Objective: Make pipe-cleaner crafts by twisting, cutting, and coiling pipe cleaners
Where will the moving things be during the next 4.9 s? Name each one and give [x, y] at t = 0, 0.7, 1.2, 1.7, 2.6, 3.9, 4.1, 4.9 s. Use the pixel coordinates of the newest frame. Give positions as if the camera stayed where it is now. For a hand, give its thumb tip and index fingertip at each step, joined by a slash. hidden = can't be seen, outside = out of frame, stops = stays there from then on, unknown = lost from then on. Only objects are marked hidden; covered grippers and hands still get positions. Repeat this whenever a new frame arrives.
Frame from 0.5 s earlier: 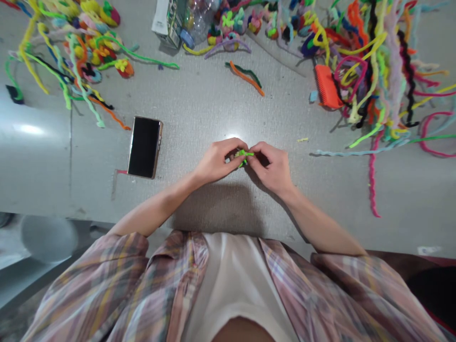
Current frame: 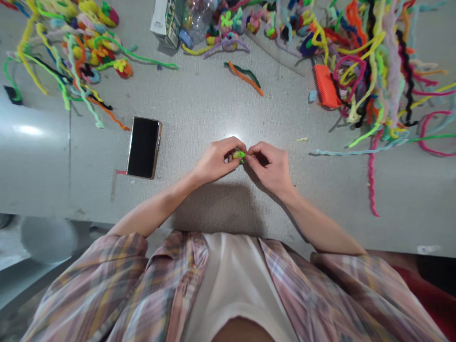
left hand: [239, 158]/[245, 156] [240, 156]/[242, 157] [242, 156]/[243, 157] [242, 154]/[240, 155] [248, 155]/[241, 160] [243, 159]/[233, 164] [244, 157]/[234, 163] [250, 166]/[247, 154]

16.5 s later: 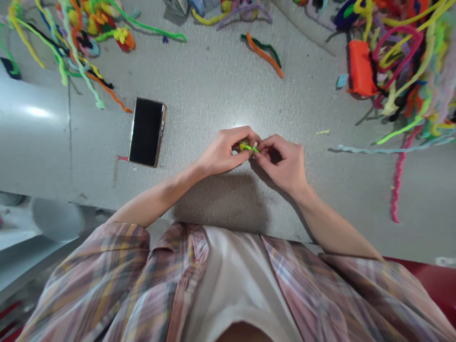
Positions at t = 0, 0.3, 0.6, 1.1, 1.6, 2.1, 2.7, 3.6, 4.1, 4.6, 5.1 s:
left hand: [251, 152]/[251, 152] [254, 150]/[251, 152] [258, 144]/[252, 150] [260, 145]/[250, 147] [257, 146]/[250, 147] [258, 149]/[254, 145] [267, 149]/[248, 152] [266, 150]/[247, 152] [259, 149]/[249, 148] [252, 149]/[251, 149] [260, 150]/[253, 140]

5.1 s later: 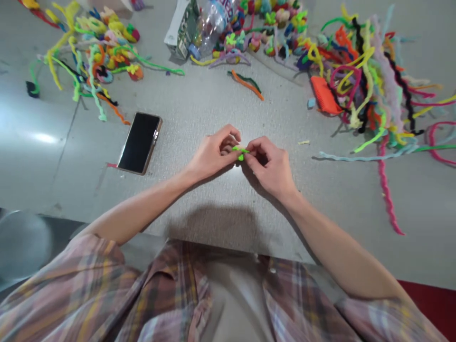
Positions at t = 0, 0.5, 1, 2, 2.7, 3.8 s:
left hand: [246, 154]/[240, 145] [244, 153]/[238, 148] [240, 156]/[234, 153] [233, 155]/[232, 153] [240, 156]/[240, 150] [246, 152]/[246, 147]

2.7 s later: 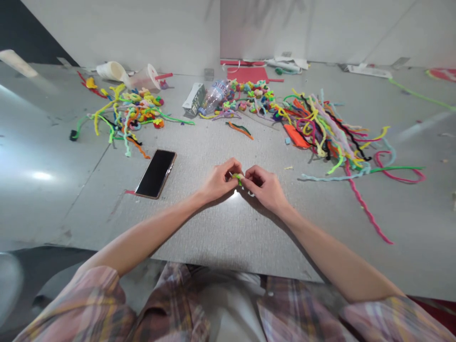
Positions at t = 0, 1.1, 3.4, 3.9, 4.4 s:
small green and multicolored pipe-cleaner craft: [239, 179] [243, 175] [242, 170] stops
left hand: [240, 179]/[240, 175] [245, 175]/[244, 172] [241, 170]/[241, 170] stops

